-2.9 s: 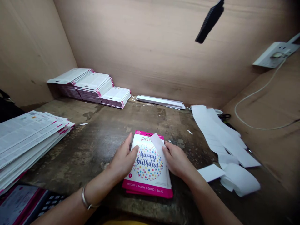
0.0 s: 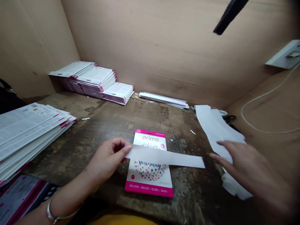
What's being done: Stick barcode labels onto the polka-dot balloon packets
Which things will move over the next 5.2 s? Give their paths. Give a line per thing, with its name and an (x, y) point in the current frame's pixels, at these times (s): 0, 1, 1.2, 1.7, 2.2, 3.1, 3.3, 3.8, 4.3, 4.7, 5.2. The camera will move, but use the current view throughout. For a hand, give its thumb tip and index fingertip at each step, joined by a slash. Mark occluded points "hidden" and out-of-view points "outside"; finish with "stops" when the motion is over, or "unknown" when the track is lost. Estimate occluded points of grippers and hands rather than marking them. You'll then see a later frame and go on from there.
stack of pink polka-dot balloon packets: (150, 164) (150, 164) (150, 164) (150, 164) (149, 160) (152, 166) (148, 164) (153, 165) (154, 167) (156, 168) (154, 165)
white paper strip: (164, 157) (184, 167) (183, 166) (177, 163) (179, 164) (171, 165) (167, 158) (176, 152) (153, 163) (155, 164) (151, 157)
left hand: (133, 146)/(131, 152) (139, 178)/(144, 172) (139, 176)/(144, 169) (137, 175)/(141, 173) (146, 150)/(140, 150) (146, 155)/(140, 145) (142, 152)/(136, 143) (146, 155)/(138, 141) (143, 156)/(138, 141) (144, 154)/(142, 143) (136, 150)/(136, 155)
right hand: (209, 149)/(212, 147) (146, 148)/(148, 155) (145, 149)/(147, 155) (153, 173)/(147, 161) (154, 174)/(147, 160) (176, 157)/(186, 167) (189, 155)/(188, 145) (150, 175)/(162, 155) (169, 162)/(163, 155) (169, 167)/(162, 156) (167, 162)/(158, 155)

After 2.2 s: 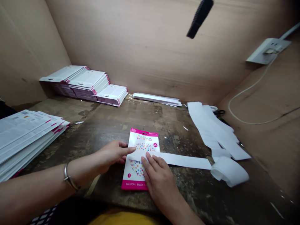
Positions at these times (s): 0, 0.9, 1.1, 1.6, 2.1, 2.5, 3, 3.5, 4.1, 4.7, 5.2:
stack of pink polka-dot balloon packets: (142, 158) (144, 163) (140, 161) (144, 161) (145, 163) (147, 164) (147, 162) (142, 162) stops
white paper strip: (171, 159) (162, 161) (159, 155) (167, 148) (145, 160) (147, 161) (144, 154) (142, 156) (140, 156) (139, 156) (133, 154)
left hand: (139, 148)/(135, 149) (139, 153)/(134, 144) (135, 151)/(130, 142) (138, 153)/(131, 140) (136, 154)/(132, 141) (137, 152)/(136, 142) (129, 149)/(130, 154) (125, 154)/(128, 156) (130, 156)/(134, 153) (129, 152)/(130, 149) (122, 150)/(121, 152)
right hand: (148, 171)/(142, 158) (168, 153)/(177, 161) (179, 150)/(178, 141) (143, 172)/(154, 152) (160, 158)/(155, 152) (159, 163)/(154, 153) (159, 159)/(152, 153) (150, 158)/(147, 154) (149, 175)/(148, 157) (125, 175)/(128, 151) (123, 177)/(128, 154)

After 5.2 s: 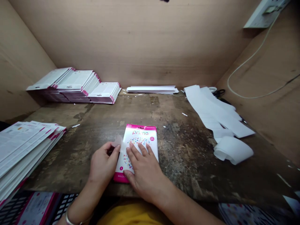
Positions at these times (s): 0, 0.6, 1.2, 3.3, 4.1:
white paper strip: (131, 148) (139, 150) (139, 148) stops
small barcode label: hidden hidden hidden (198, 159) (133, 149)
left hand: (120, 146)/(120, 148) (128, 150)/(129, 149) (129, 152)/(131, 152) (134, 165)/(138, 156) (132, 167)/(138, 158)
right hand: (124, 171)/(127, 149) (136, 176)/(137, 154) (132, 189)/(135, 154) (216, 165)/(212, 162) (140, 146)/(142, 150)

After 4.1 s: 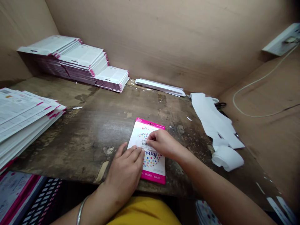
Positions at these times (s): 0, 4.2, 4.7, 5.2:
stack of pink polka-dot balloon packets: (112, 76) (112, 76) (120, 75) (119, 67)
left hand: (141, 161)/(146, 153) (120, 81)/(118, 75) (119, 78)/(116, 74) (123, 80)/(121, 76)
right hand: (148, 141)/(150, 146) (158, 131)/(154, 132) unknown

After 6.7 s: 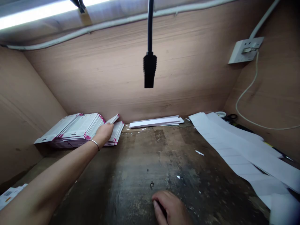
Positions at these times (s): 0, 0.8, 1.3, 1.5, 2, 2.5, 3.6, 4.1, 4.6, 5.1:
stack of pink polka-dot balloon packets: (110, 122) outside outside outside (155, 222) (163, 218) (154, 202) stops
white paper strip: hidden hidden hidden hidden hidden hidden hidden (157, 121) (157, 126) outside
left hand: (115, 130)/(113, 128) outside outside outside outside/(130, 197) outside (146, 125)/(145, 123) (143, 123)/(143, 122) (151, 131)/(151, 133) outside/(137, 187)
right hand: (157, 203)/(151, 206) outside outside outside outside/(149, 220) outside/(170, 222) unknown

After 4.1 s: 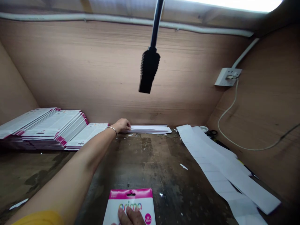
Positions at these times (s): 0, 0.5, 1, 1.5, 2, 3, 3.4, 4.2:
stack of pink polka-dot balloon packets: (130, 216) (130, 216) (130, 216) (130, 216) outside outside stops
white paper strip: (146, 128) (146, 134) outside outside outside outside outside outside
left hand: (131, 128)/(131, 127) (139, 139)/(137, 141) outside/(109, 219) outside outside/(95, 211) outside outside outside

